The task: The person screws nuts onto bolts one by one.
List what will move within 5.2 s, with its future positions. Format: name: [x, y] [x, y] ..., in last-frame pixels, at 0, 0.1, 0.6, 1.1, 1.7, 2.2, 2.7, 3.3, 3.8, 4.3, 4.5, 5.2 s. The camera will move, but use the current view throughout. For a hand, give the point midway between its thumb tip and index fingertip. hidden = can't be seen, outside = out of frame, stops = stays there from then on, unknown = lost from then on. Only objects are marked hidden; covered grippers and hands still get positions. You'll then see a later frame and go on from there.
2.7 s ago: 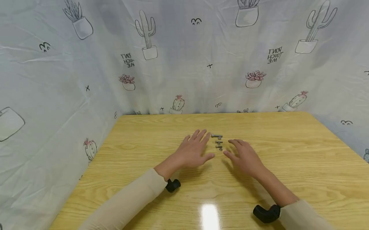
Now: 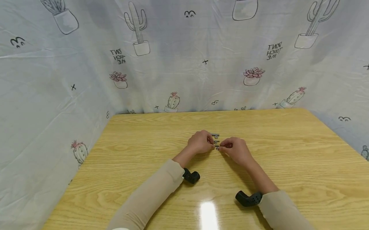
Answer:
short silver bolt: [216, 146] [216, 146] [211, 145] [208, 145] [202, 147] [203, 146] [205, 143] [204, 141] [205, 141] [206, 142] [207, 143] [205, 138]
silver hex nut: [217, 148] [217, 148] [217, 148] [215, 149] [214, 147] [212, 145] [209, 142] [208, 140] [209, 140] [209, 141] [211, 142] [209, 137]
left hand: [213, 147] [212, 147] [210, 146] [205, 146] [199, 149] [200, 149] [202, 146] [201, 143] [203, 144] [203, 144] [204, 145] [202, 140]
right hand: [219, 148] [219, 148] [218, 149] [214, 150] [212, 151] [210, 146] [208, 141] [207, 140] [209, 142] [208, 142] [211, 144] [208, 139]

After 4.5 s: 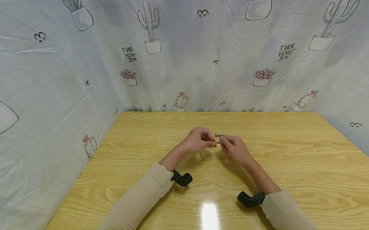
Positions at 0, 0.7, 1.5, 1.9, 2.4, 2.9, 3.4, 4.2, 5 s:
short silver bolt: [217, 143] [215, 138] [215, 139] [212, 138] [216, 142] [215, 140] stops
silver hex nut: [221, 142] [218, 137] [218, 138] [214, 138] [219, 141] [218, 140] stops
left hand: [214, 145] [212, 140] [212, 140] [209, 140] [212, 143] [212, 142] stops
right hand: [221, 145] [218, 139] [218, 140] [215, 138] [219, 140] [218, 140] stops

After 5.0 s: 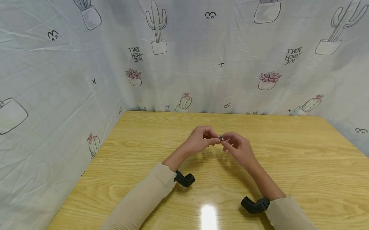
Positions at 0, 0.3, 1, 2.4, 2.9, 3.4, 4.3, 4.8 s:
short silver bolt: [220, 139] [222, 141] [222, 142] [220, 143] [222, 142] [224, 145] [221, 141] [225, 148]
silver hex nut: [222, 139] [224, 141] [224, 141] [221, 142] [222, 142] [225, 144] [221, 140] [225, 147]
left hand: [217, 141] [219, 142] [219, 143] [218, 144] [219, 144] [221, 147] [218, 143] [222, 148]

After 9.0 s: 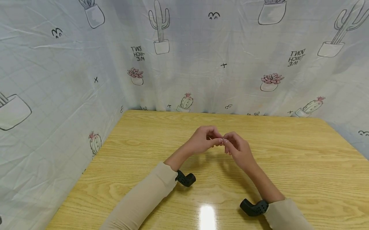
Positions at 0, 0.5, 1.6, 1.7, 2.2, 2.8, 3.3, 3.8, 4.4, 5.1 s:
short silver bolt: hidden hidden hidden hidden [226, 141] [227, 144] [228, 153] [232, 157] [233, 158] [236, 155]
silver hex nut: hidden hidden hidden hidden [226, 141] [227, 145] [229, 153] [233, 158] [234, 158] [239, 153]
left hand: [221, 141] [223, 144] [225, 143] [225, 143] [220, 140] [221, 144] [221, 151] [223, 157] [224, 159] [223, 154]
right hand: [222, 141] [224, 144] [226, 144] [225, 144] [226, 139] [226, 144] [226, 151] [227, 159] [228, 160] [233, 155]

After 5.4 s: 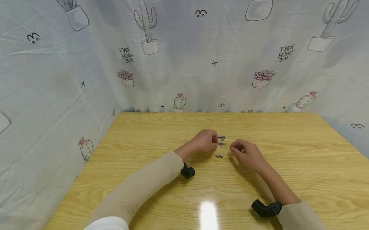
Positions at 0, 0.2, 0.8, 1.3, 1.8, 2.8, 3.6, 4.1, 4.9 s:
thin silver bolt: [222, 144] [222, 144] [222, 144] [218, 143] [210, 141] [210, 142] [218, 138] stops
left hand: [216, 146] [218, 144] [217, 144] [214, 144] [206, 143] [206, 143] [214, 140] stops
right hand: [230, 150] [233, 150] [237, 151] [231, 149] [220, 147] [217, 145] [221, 138] [220, 140] [222, 141]

